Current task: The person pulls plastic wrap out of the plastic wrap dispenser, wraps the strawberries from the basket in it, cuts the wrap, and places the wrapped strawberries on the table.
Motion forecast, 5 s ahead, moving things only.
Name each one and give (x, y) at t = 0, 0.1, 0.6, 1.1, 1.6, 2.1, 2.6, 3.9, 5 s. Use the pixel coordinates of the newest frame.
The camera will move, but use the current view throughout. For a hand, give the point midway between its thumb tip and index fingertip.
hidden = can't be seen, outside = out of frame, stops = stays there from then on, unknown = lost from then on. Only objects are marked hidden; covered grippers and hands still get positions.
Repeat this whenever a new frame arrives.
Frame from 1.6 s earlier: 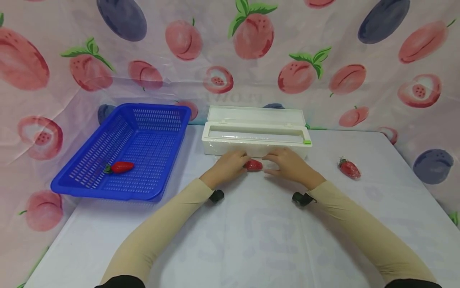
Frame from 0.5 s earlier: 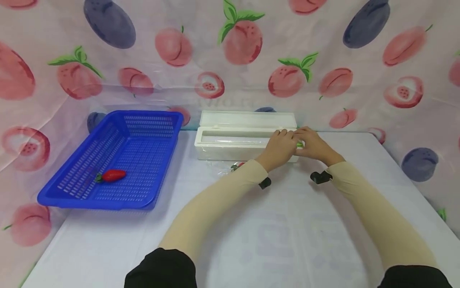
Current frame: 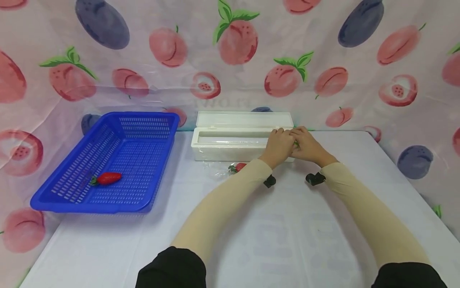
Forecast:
green slide cutter: (295, 144) (294, 144) (293, 145) (291, 144) (284, 144) (278, 144) hidden hidden hidden
left hand: (295, 142) (295, 141) (294, 141) (293, 142) (286, 141) (278, 144) (285, 141) (232, 141) (203, 139)

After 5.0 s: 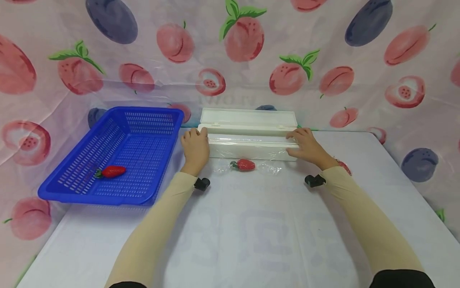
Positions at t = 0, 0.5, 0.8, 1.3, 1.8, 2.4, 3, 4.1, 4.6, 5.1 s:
red strawberry: (244, 165) (244, 165) (244, 165) (248, 166) (244, 165) (245, 181) (245, 196) (246, 193) (248, 195) (249, 191)
clear plastic wrap sheet: (248, 165) (248, 165) (248, 165) (252, 165) (245, 164) (246, 172) (246, 188) (246, 191) stops
left hand: (207, 136) (208, 135) (238, 156) (244, 164) (241, 164) (242, 181) (238, 195) (240, 194) stops
right hand: (288, 145) (288, 144) (288, 144) (272, 152) (253, 164) (255, 181) (257, 196) (253, 193) (254, 198) (253, 195)

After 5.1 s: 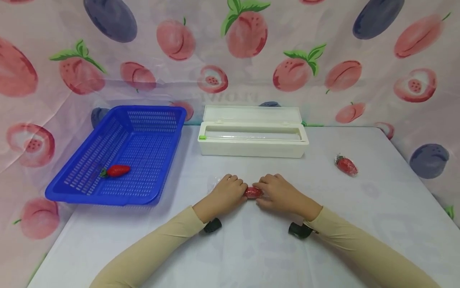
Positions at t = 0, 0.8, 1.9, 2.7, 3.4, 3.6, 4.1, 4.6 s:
red strawberry: (252, 193) (254, 189) (251, 187) stops
clear plastic wrap sheet: (252, 191) (253, 188) stops
left hand: (247, 193) (249, 187) (247, 186) (244, 180) (247, 179) (247, 180) (246, 181) (249, 186)
right hand: (257, 193) (257, 189) (260, 188) (260, 182) (260, 182) (263, 181) (257, 182) (255, 185)

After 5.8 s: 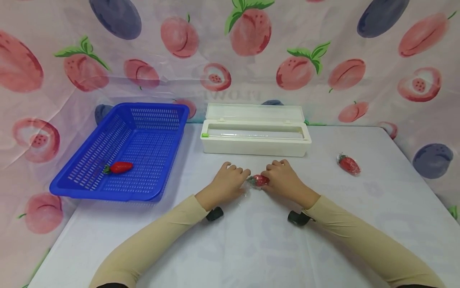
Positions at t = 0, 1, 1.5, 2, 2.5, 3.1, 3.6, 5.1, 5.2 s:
red strawberry: (259, 181) (258, 181) (258, 183) (260, 182) (262, 179) (277, 174) (314, 177) (372, 183) (371, 184)
clear plastic wrap sheet: (257, 182) (256, 182) (257, 184) (260, 183) (262, 179) (277, 174) (314, 177) (372, 183) (371, 184)
left hand: (248, 183) (254, 185) (254, 185) (254, 184) (253, 178) (268, 175) (304, 172) (359, 188) (356, 183)
right hand: (263, 183) (258, 186) (260, 188) (263, 182) (263, 182) (285, 176) (318, 178) (369, 179) (367, 176)

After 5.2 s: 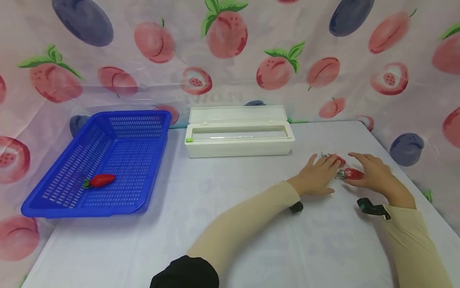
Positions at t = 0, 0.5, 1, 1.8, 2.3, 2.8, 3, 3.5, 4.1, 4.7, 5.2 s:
clear plastic wrap from roll: (239, 135) (239, 135) (239, 135) (239, 135) (239, 135) (239, 135) (238, 137) (258, 132) (254, 133) (246, 132) (253, 132)
left hand: (338, 176) (296, 150) (246, 139) (214, 144) (214, 142) (217, 139) (224, 135) (252, 130) (244, 129) stops
right hand: (348, 168) (319, 153) (282, 144) (268, 145) (267, 142) (266, 135) (269, 133) (272, 131) (268, 132) (249, 132) (267, 132)

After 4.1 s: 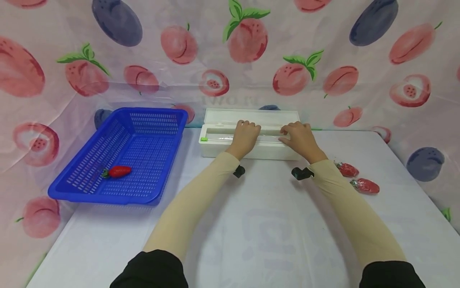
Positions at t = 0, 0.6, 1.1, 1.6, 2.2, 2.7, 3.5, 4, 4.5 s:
clear plastic wrap from roll: (268, 135) (260, 135) (267, 134) (263, 133) (257, 132) (257, 130) (257, 127) (258, 130) (258, 132)
left hand: (257, 132) (258, 131) (257, 133) (251, 135) (237, 134) (235, 129) (235, 128) (230, 126) (230, 133)
right hand: (281, 137) (262, 135) (281, 136) (283, 135) (283, 136) (283, 130) (288, 126) (289, 136) (290, 132)

